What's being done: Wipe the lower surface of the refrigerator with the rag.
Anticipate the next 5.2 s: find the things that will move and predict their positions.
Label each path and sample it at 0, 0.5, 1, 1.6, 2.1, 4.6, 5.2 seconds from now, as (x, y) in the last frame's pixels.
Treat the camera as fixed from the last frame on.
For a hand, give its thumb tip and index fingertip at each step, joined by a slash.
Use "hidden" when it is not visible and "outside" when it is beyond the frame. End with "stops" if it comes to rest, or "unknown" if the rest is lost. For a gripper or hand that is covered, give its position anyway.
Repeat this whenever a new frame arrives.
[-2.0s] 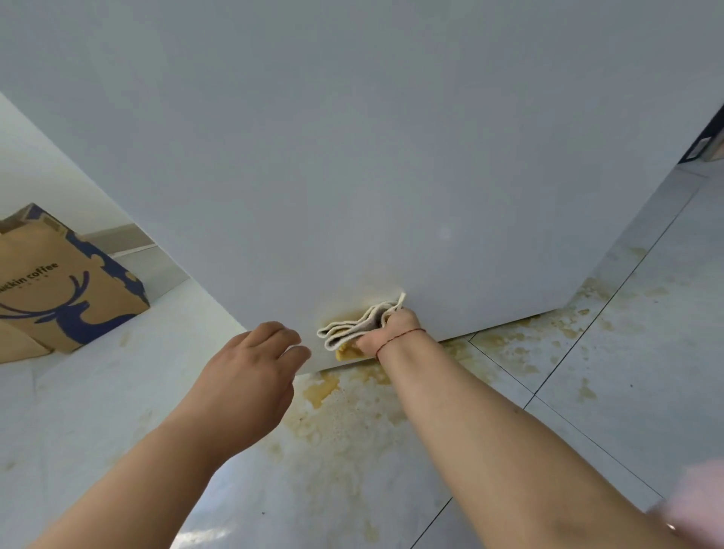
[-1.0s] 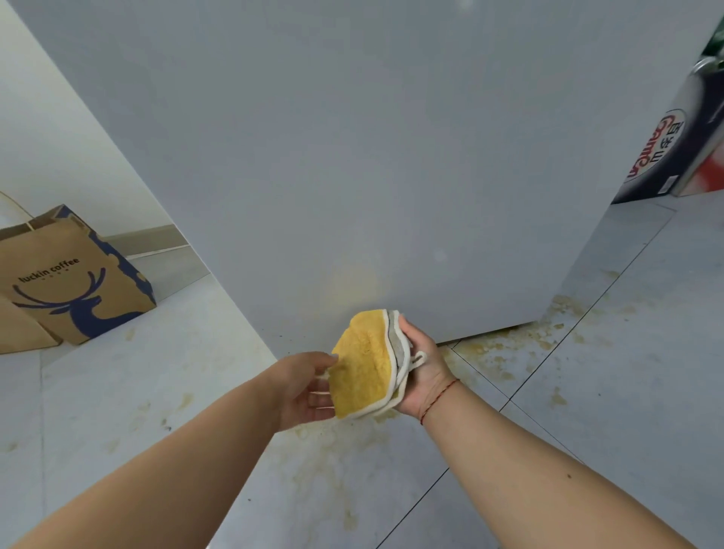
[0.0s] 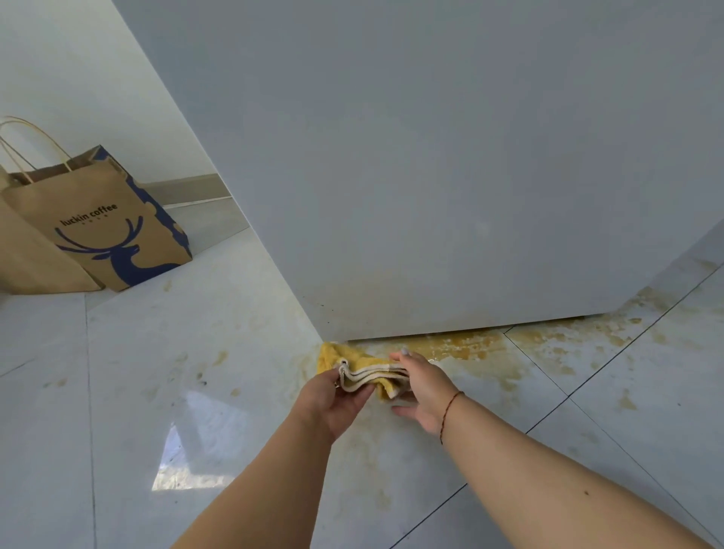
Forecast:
yellow rag with white trim: (364, 371) (353, 353) (349, 340) (330, 310) (306, 269) (418, 266) (312, 107)
left hand: (344, 373)/(355, 369) (333, 367)/(346, 361) (327, 354)/(336, 349) (304, 323)/(309, 311) (270, 281)/(279, 269) (399, 284)/(395, 277) (270, 149)/(267, 115)
right hand: (398, 353)/(388, 356) (376, 330)/(367, 344) (363, 345)/(364, 337) (350, 316)/(362, 310) (333, 275)/(348, 272) (457, 271)/(459, 252) (376, 113)/(386, 63)

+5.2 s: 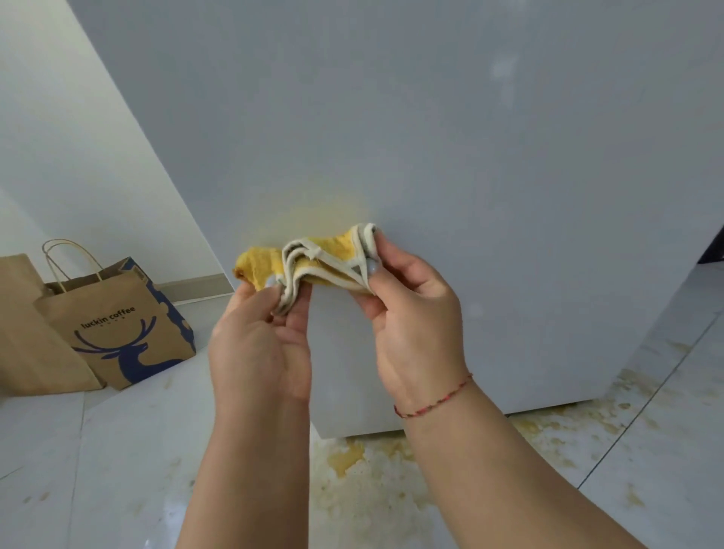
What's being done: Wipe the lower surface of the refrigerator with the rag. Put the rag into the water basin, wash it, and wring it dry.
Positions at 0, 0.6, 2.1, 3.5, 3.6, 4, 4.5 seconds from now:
yellow rag with white trim: (313, 261) (336, 287) hidden hidden hidden hidden hidden
left hand: (281, 287)/(281, 266) (276, 273)/(295, 272) unknown
right hand: (358, 265)/(363, 236) (402, 256)/(394, 258) unknown

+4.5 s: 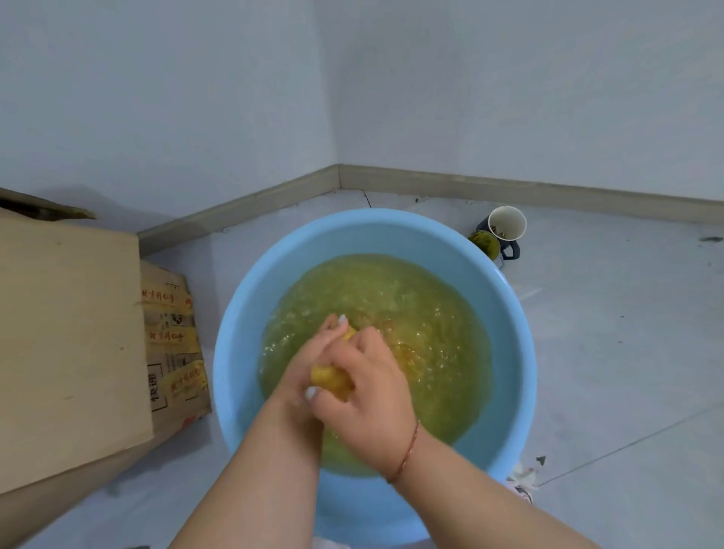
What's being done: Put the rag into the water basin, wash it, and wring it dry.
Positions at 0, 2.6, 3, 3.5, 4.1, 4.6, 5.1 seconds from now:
yellow rag with white trim: (333, 375) (365, 359) (357, 347) (396, 339) (390, 363) (374, 359) (378, 383)
left hand: (351, 323)/(346, 329) (408, 261)/(423, 256) (382, 402)/(390, 334) (372, 312)/(387, 295) (345, 299)/(385, 288) (366, 327)/(355, 334) (336, 283)/(369, 292)
right hand: (306, 391)/(310, 371) (383, 308)/(394, 342) (407, 377)/(383, 361) (404, 365)/(371, 334) unknown

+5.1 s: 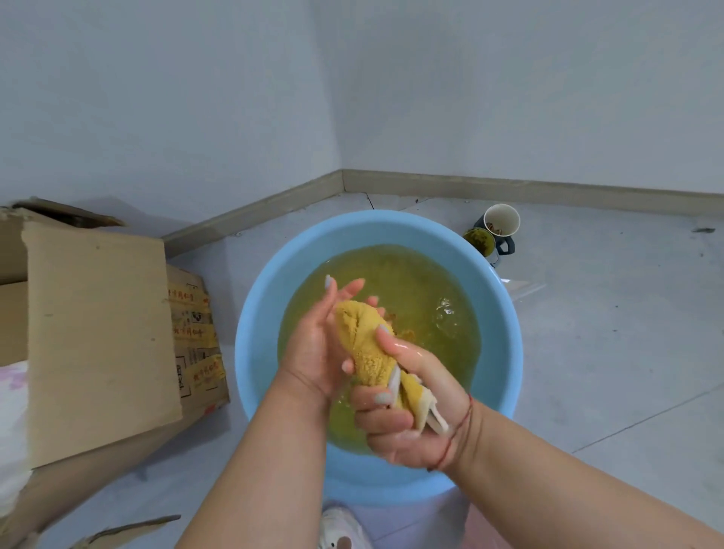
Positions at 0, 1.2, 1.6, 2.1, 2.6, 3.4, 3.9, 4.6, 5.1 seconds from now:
yellow rag with white trim: (377, 357) (395, 379) (390, 362) (391, 342) (392, 364) (418, 295) hidden hidden hidden
left hand: (340, 274)/(370, 282) (379, 319)/(394, 351) (360, 238)/(435, 247) (396, 297)/(391, 307) (384, 328)/(385, 331) (399, 245)/(367, 235) unknown
right hand: (365, 334)/(342, 374) (389, 389)/(404, 357) unknown

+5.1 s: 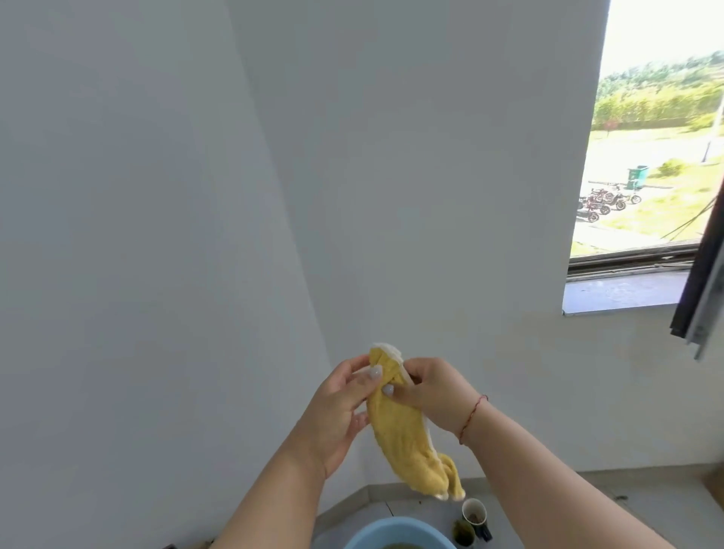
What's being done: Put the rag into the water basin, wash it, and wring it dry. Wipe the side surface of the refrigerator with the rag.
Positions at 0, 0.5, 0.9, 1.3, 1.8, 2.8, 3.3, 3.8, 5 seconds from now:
yellow rag with white trim: (403, 428) (402, 429) (391, 442) (386, 381) (409, 375) (457, 408) (547, 403) outside hidden
left hand: (385, 373)/(388, 364) (367, 361)/(395, 352) (357, 369)/(387, 365) (347, 338)/(355, 343) (373, 372)/(386, 374) (411, 377)/(390, 354) (515, 386)/(508, 342) outside unknown
right hand: (380, 387)/(397, 396) (380, 378)/(396, 360) (370, 388)/(389, 380) (390, 350)/(390, 341) (404, 322)/(394, 314) (482, 355)/(489, 364) (579, 409)/(592, 373) outside unknown

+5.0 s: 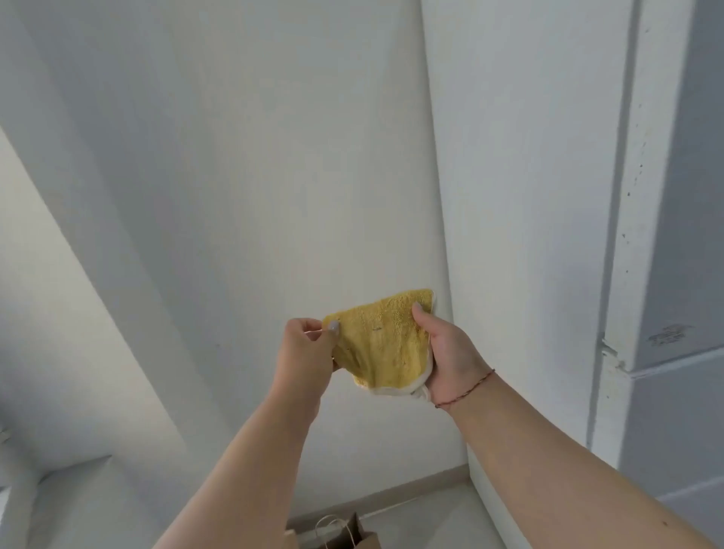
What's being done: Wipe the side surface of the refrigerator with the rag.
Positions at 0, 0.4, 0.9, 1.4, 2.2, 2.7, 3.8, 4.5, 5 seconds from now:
yellow rag with white trim: (382, 343) (434, 316) (516, 261) (509, 235) (664, 80) outside outside outside (650, 99)
left hand: (331, 320)/(327, 328) (402, 290)/(389, 294) (483, 241)/(465, 238) (490, 213)/(492, 208) (527, 146)/(551, 145) (540, 32)/(570, 14) outside outside/(536, 23) (556, 32)/(521, 74)
right hand: (410, 308)/(382, 318) (470, 292)/(431, 294) (550, 230)/(511, 234) (523, 213)/(522, 203) (592, 144)/(648, 76) outside outside (603, 7)/outside (603, 124)/(670, 66)

